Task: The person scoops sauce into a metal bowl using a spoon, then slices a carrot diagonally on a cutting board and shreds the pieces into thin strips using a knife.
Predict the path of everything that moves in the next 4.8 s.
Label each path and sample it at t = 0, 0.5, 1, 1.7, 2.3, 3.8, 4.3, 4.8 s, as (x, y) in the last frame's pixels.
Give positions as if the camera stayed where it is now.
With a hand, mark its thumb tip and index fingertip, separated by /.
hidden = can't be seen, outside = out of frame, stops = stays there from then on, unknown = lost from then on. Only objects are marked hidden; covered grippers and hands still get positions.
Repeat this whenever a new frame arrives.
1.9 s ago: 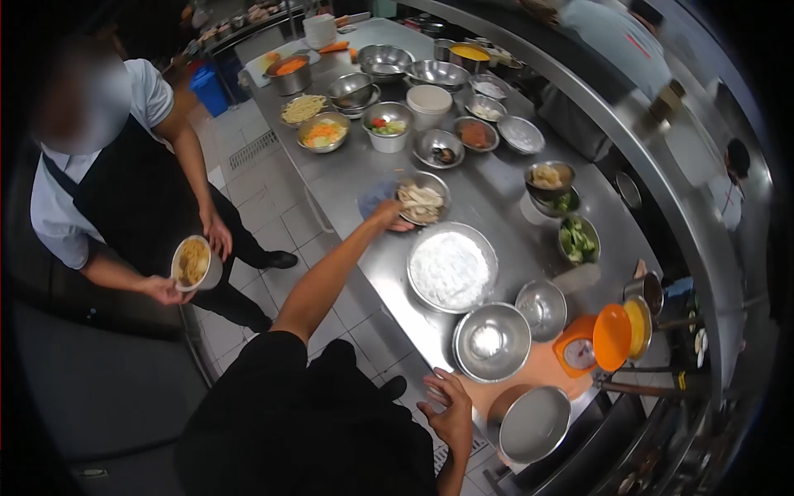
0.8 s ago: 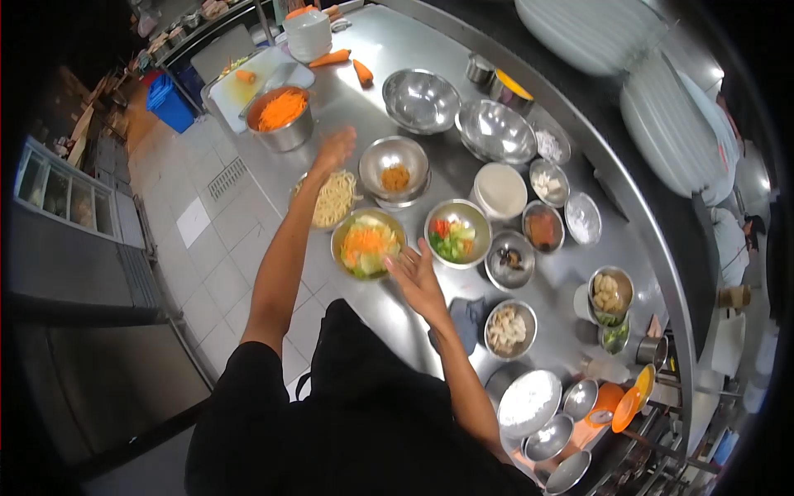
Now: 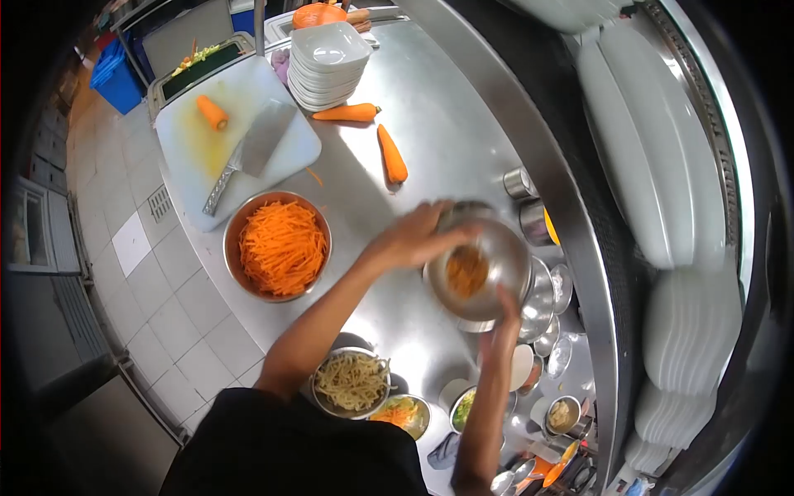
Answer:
stacked metal bowls with orange seasoning: (476, 269) (453, 130) (449, 116) (443, 96) (443, 96) (443, 96) hidden hidden
metal bowl of noodles: (351, 382) (351, 382) (351, 382) (353, 379) (393, 357) (449, 490) hidden hidden
small metal sauce bowl: (523, 469) (523, 469) (523, 469) (523, 469) (523, 469) (523, 469) (524, 468) outside
left hand: (474, 232)/(447, 203) (433, 96)/(421, 101) (440, 187)/(443, 180) (325, 369)/(317, 355) (360, 358)/(353, 338) (523, 485)/(524, 474) (532, 458)/(537, 453) outside
right hand: (500, 288)/(495, 277) (476, 132)/(463, 132) (486, 258)/(454, 247) (430, 458)/(430, 458) (442, 457)/(459, 457) outside outside outside

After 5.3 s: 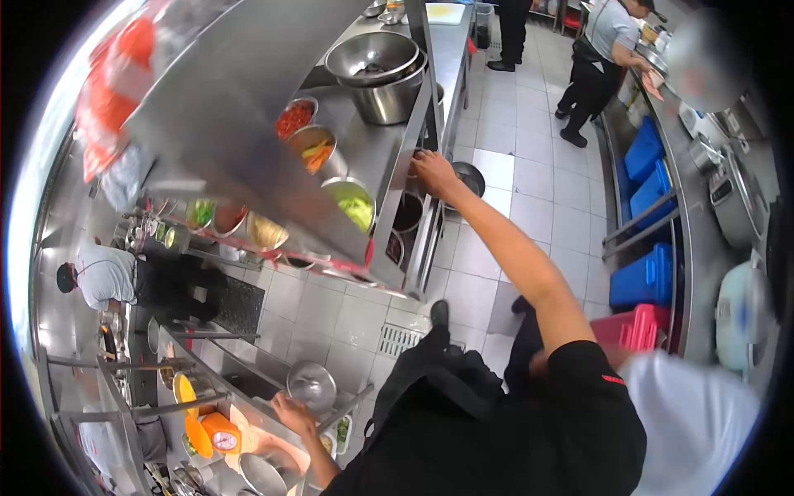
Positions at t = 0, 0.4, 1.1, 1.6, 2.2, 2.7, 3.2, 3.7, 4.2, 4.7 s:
small metal sauce bowl: (310, 387) (368, 348) (429, 206) hidden hidden hidden hidden (440, 196) (439, 188) (444, 201)
metal spoon: hidden hidden hidden hidden hidden hidden hidden (425, 155) (444, 170) (415, 160)
left hand: (290, 399)/(283, 393) (357, 358)/(342, 363) (433, 234)/(405, 235) (379, 166)/(370, 168) (380, 164)/(370, 165) (380, 164)/(369, 164) (390, 200)/(378, 204) (443, 213)/(414, 221) (447, 212)/(415, 217) (447, 220)/(416, 227)
right hand: (415, 173)/(410, 164) (409, 153)/(403, 149) (421, 141)/(421, 143) (424, 152)/(426, 150) (422, 158)/(435, 156) (424, 158)/(437, 154) (427, 154)/(437, 152) (431, 142)/(445, 140) (466, 153)/(461, 152) (431, 152)/(427, 152)

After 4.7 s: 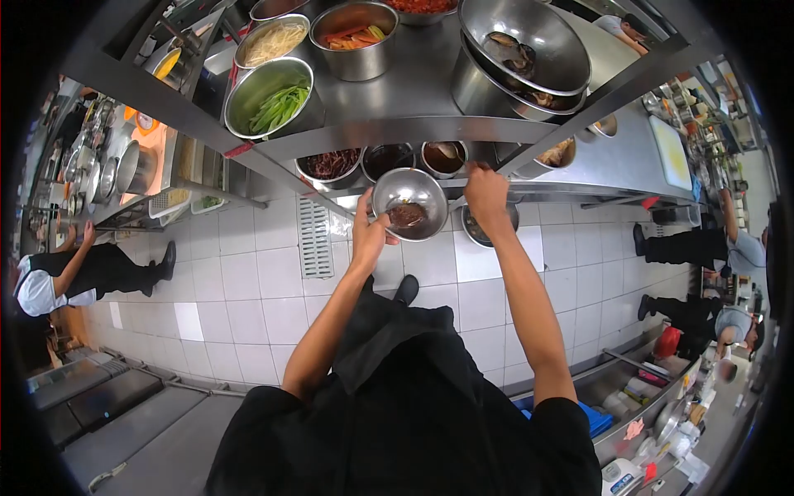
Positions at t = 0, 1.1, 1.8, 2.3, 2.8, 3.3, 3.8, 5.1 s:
small metal sauce bowl: (408, 205) (411, 202) (409, 191) (413, 191) (291, 282) (149, 304) (71, 249) (69, 206)
metal spoon: (454, 156) (440, 167) (437, 190) (445, 181) hidden hidden hidden hidden
left hand: (386, 215)/(370, 185) (391, 211)/(376, 183) (384, 208)/(366, 177) (387, 209)/(369, 174) (275, 295)/(264, 264) (155, 320)/(145, 313) (71, 264)/(66, 262) (72, 210)/(72, 211)
right hand: (472, 172)/(471, 168) (460, 176)/(452, 169) (470, 208)/(460, 196) (475, 202)/(466, 192) (431, 157)/(442, 146) (391, 256)/(404, 257) (236, 228)/(238, 234) (160, 242)/(164, 245)

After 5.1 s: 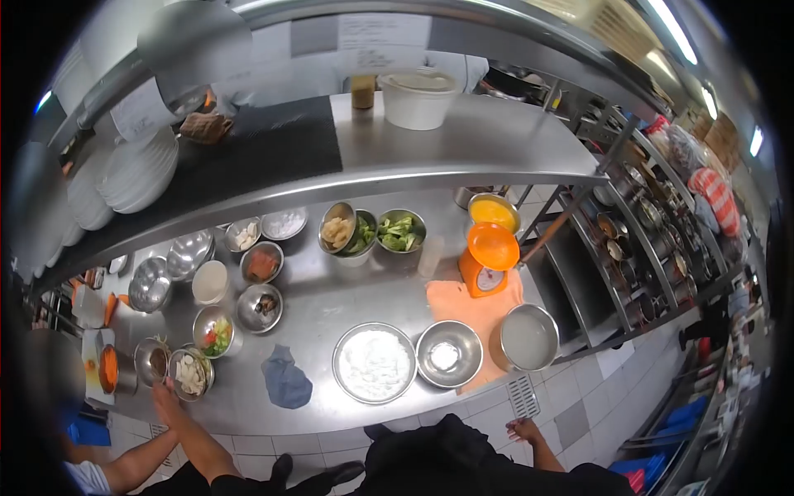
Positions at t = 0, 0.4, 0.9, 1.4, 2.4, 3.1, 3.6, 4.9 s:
left hand: (162, 373)/(159, 373) (168, 390)/(166, 385) outside outside outside outside outside (75, 374)/(77, 372)
right hand: (508, 422)/(507, 425) (540, 389)/(538, 392) (516, 343)/(517, 340) (535, 332)/(532, 331) outside outside unknown

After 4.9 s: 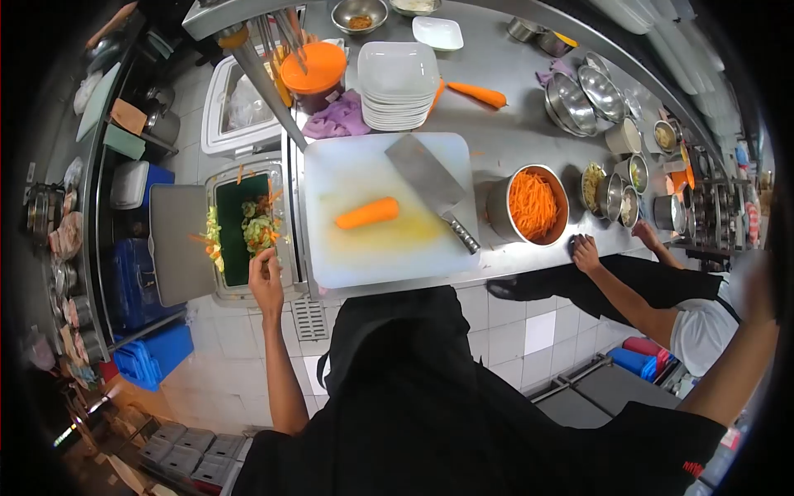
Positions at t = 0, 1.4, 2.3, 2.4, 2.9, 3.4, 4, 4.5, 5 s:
peeled carrot: (367, 213) (367, 213) (394, 218) (397, 219) (398, 219) (400, 217) (397, 212) (377, 221) (370, 193)
steel cleaver knife: (431, 184) (431, 184) (446, 195) (445, 199) (429, 231) (423, 228) (444, 215) (426, 223) (473, 217)
left hand: (272, 255)/(273, 248) (296, 229)/(289, 221) (399, 213)/(397, 208) (404, 210)/(403, 206) (409, 218)/(412, 211) (407, 218)/(409, 211) (410, 218)/(400, 193) (367, 237)/(358, 216) (397, 212)/(390, 188)
right hand: (579, 245)/(577, 244) (631, 140)/(623, 120) (457, 228)/(463, 220) (457, 233)/(463, 223) (455, 278)/(453, 259) (447, 276)/(448, 264) (459, 248)/(466, 237) (442, 264)/(449, 257) (473, 252)/(483, 244)

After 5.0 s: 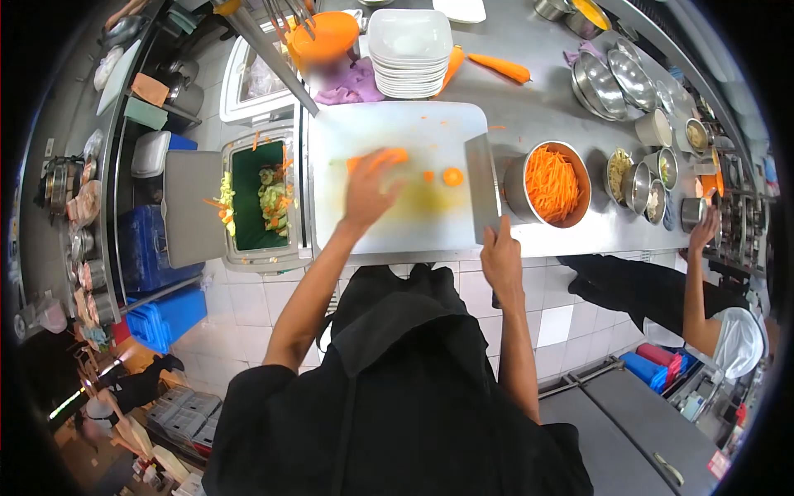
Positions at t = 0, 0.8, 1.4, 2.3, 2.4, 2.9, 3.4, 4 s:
peeled carrot: (377, 159) (372, 142) (427, 177) (428, 184) (430, 191) (433, 189) (429, 187) (424, 183)
steel cleaver knife: (484, 188) (485, 183) (461, 190) (464, 203) (464, 202) (461, 204) (466, 220) (461, 216)
left hand: (404, 180)/(397, 154) (352, 166)/(345, 137) (436, 179)/(418, 183) (429, 206)/(439, 185) (430, 211)/(442, 190) (445, 202)/(447, 197) stops
right hand: (482, 227)/(493, 219) (490, 226)/(495, 214) (474, 230)/(482, 225) (477, 242)/(484, 237) (476, 241)/(484, 236) (475, 247)/(481, 238) (489, 278)/(491, 262) (482, 270)/(483, 255)

